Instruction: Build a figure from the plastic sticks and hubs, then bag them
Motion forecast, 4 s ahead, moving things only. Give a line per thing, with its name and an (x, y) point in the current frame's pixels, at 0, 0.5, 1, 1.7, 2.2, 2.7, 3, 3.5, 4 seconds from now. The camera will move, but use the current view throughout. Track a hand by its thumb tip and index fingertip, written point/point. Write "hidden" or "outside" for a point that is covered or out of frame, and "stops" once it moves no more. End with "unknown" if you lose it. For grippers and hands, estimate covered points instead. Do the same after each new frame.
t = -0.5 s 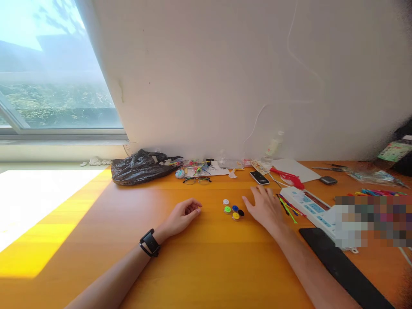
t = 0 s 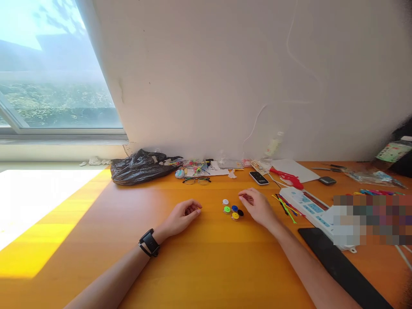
white plastic hub: (225, 202) (225, 202) (225, 202) (217, 208) (212, 212) (205, 207) (201, 204) (195, 200) hidden
blue plastic hub: (234, 208) (234, 208) (234, 208) (216, 215) (210, 216) (204, 216) hidden hidden hidden
red plastic hub: hidden (247, 207) (247, 206) (231, 214) (218, 221) (208, 211) (202, 207) hidden hidden
green plastic hub: (227, 209) (227, 209) (227, 209) (210, 212) (206, 217) (201, 214) (198, 212) (195, 211) hidden
yellow plastic hub: (235, 215) (235, 215) (235, 215) (218, 223) (213, 225) (210, 225) (209, 221) (207, 217) (204, 220)
black plastic hub: (241, 213) (241, 213) (235, 217) (227, 224) (222, 224) (213, 216) (209, 212) (203, 207) (209, 211)
red plastic stick: (290, 209) hidden hidden hidden hidden hidden (257, 200) (246, 201) (233, 203)
yellow plastic stick: (289, 207) hidden hidden hidden hidden hidden (251, 197) (247, 195) (220, 204)
green plastic stick: (287, 210) (287, 210) (287, 210) (287, 210) (273, 206) (261, 202) (254, 200) (246, 203) (237, 206)
black plastic stick: hidden hidden hidden hidden hidden hidden (254, 201) (243, 201) (229, 202)
left hand: (203, 211)/(202, 212) (203, 211)/(202, 213) (203, 212)/(202, 216) (206, 217)/(206, 201) (224, 259)/(231, 229) (214, 236)/(222, 221) (211, 227)/(215, 214) (208, 224)/(213, 213) (208, 224)/(211, 220)
right hand: (240, 196)/(238, 196) (244, 195)/(248, 203) (238, 213)/(243, 212) (218, 206)/(210, 201) (264, 196)/(268, 196) (266, 205)/(265, 201) (261, 197)/(269, 197) (252, 197)/(253, 195) (234, 205)/(229, 200)

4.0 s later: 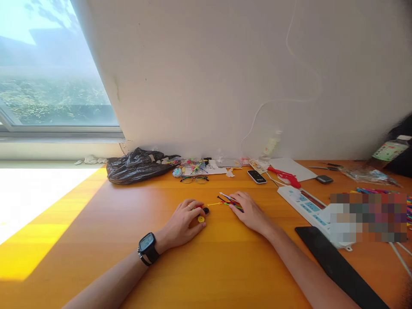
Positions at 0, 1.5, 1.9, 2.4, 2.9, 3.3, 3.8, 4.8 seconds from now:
white plastic hub: hidden (193, 204) (191, 201) (209, 220) (204, 211) (206, 213) (205, 217) (206, 217)
white plastic stick: (227, 197) hidden (245, 191) (227, 195) (215, 201) (206, 216) (205, 219) (206, 222)
red plastic stick: (230, 202) hidden hidden hidden hidden (249, 205) stops
yellow plastic stick: (218, 203) (225, 200) stops
black plastic stick: (226, 202) (238, 200) stops
left hand: (206, 223)/(209, 219) (198, 207)/(197, 206) (195, 200)/(194, 199) (214, 220)/(214, 221) (210, 214)/(210, 210) (210, 219)/(210, 211) (208, 220)/(210, 217) (210, 219)/(211, 213)
right hand: (231, 204)/(226, 199) (248, 196)/(243, 195) (248, 191)/(243, 191) (231, 198)/(228, 198) (219, 206)/(218, 206) (212, 217)/(213, 221) (214, 218)/(212, 221) (217, 215)/(211, 213)

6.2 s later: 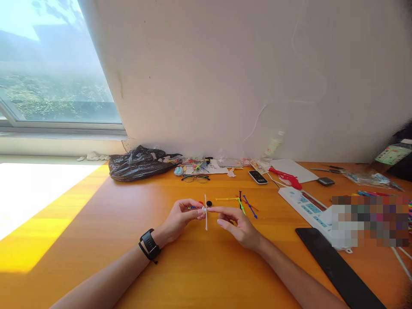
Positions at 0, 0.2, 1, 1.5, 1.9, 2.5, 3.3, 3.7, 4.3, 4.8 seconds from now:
white plastic hub: (203, 210) (203, 211) (204, 213) (200, 207) (190, 196) (183, 190) (185, 189) (193, 201) (202, 230) (205, 222)
yellow plastic hub: hidden hidden hidden (203, 211) (203, 211) (203, 211) (203, 211) (211, 202) stops
black plastic hub: (209, 203) (209, 203) (209, 203) (209, 203) (209, 203) (209, 203) (209, 203) (216, 198) stops
white plastic stick: (206, 212) (205, 214) (206, 216) (201, 208) (190, 195) (183, 189) (186, 188) (193, 201) (201, 230) (205, 222)
left hand: (206, 212)/(203, 211) (205, 212)/(202, 211) (206, 217)/(203, 216) (200, 206)/(198, 207) (187, 197)/(188, 196) (179, 192)/(180, 188) (183, 192)/(182, 189) (192, 204)/(191, 202) (195, 211)/(200, 212) (196, 205)/(198, 205)
right hand: (218, 221)/(208, 212) (218, 223)/(207, 213) (226, 209)/(234, 233) (227, 207)/(225, 232) (226, 206)/(225, 229) (224, 206)/(225, 229) (199, 257)/(190, 237) (203, 229)/(193, 211) (214, 218)/(216, 223) (211, 238)/(201, 235)

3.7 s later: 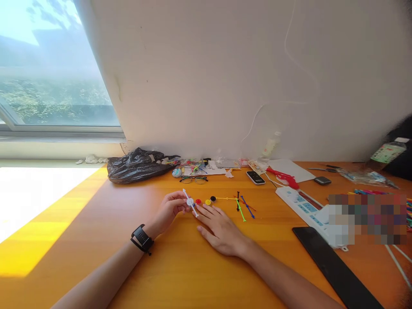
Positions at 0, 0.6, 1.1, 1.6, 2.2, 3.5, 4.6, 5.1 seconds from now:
white plastic hub: (190, 202) (199, 230) (202, 222) (205, 213) stops
blue plastic hub: (191, 207) (192, 205) (192, 203) (200, 217) (210, 235) (210, 230) (209, 225) (209, 224)
white plastic stick: (190, 202) (199, 229) (201, 221) (205, 212) stops
blue plastic stick: (248, 207) (248, 207) (248, 207) (248, 207) (248, 207) (244, 201) (218, 207) (206, 224)
left hand: (189, 204)/(189, 202) (193, 212)/(198, 212) (194, 206)/(196, 205) (205, 221)/(207, 217) (218, 245)/(216, 238) (217, 239)/(217, 233) (214, 234)/(215, 227) (216, 234)/(218, 225)
right hand: (201, 229)/(191, 212) (212, 218)/(213, 223) (209, 238)/(198, 235) (233, 194)/(226, 202) (250, 204)/(253, 207) (249, 203)/(251, 206) (222, 209)/(224, 216) (214, 223)/(217, 233)

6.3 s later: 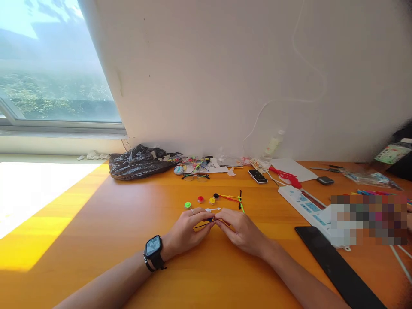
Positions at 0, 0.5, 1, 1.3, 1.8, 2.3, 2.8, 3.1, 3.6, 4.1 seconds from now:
white plastic hub: (208, 210) (208, 210) (208, 210) (208, 210) (208, 210) (208, 210) (208, 210) (209, 218) (209, 217) (210, 222)
blue plastic hub: (210, 220) (212, 220) (213, 221) (212, 214) (207, 208) (202, 205) (201, 204) (198, 203) (195, 201) (201, 212)
white plastic stick: (210, 209) (210, 209) (210, 209) (210, 209) (210, 209) (210, 209) (210, 209) (209, 218) (209, 217) (211, 221)
blue plastic stick: (207, 224) (208, 224) (212, 226) (214, 217) (210, 210) (203, 206) (202, 207) (199, 202) (196, 201) (202, 214)
left hand: (212, 224)/(219, 217) (212, 225)/(221, 218) (212, 224)/(219, 218) (212, 218)/(214, 215) (206, 209)/(207, 206) (203, 205)/(204, 203) (202, 204)/(203, 203) (200, 201)/(202, 202) (197, 198)/(201, 203) (210, 214)/(207, 218)
right hand: (219, 222)/(213, 224) (219, 222)/(213, 225) (223, 217)/(214, 215) (227, 213)/(218, 198) (232, 219)/(242, 233) (227, 217)/(236, 234) (221, 223)/(233, 231) (220, 223)/(229, 230) (220, 221)/(217, 218) (219, 222)/(223, 223)

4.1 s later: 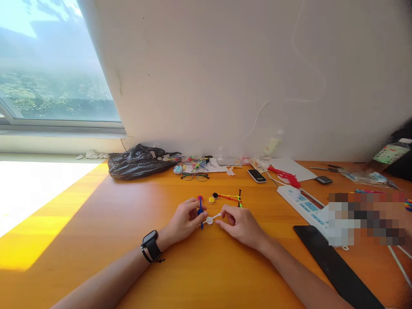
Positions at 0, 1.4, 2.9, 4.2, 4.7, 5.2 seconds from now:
red plastic hub: (200, 197) (200, 197) hidden (188, 189) (196, 195) (207, 211)
red plastic stick: (229, 198) (229, 198) (229, 198) (226, 193) (219, 193) (208, 214)
left hand: (209, 213)/(206, 216) (193, 205)/(199, 200) (199, 201)/(203, 204) (191, 191)/(189, 186) (201, 200)/(198, 193) (211, 220)/(211, 211)
right hand: (218, 220)/(222, 221) (219, 225)/(216, 225) (237, 202)/(234, 200) (232, 199)/(231, 202) (227, 201)/(227, 202) (217, 214)/(215, 216)

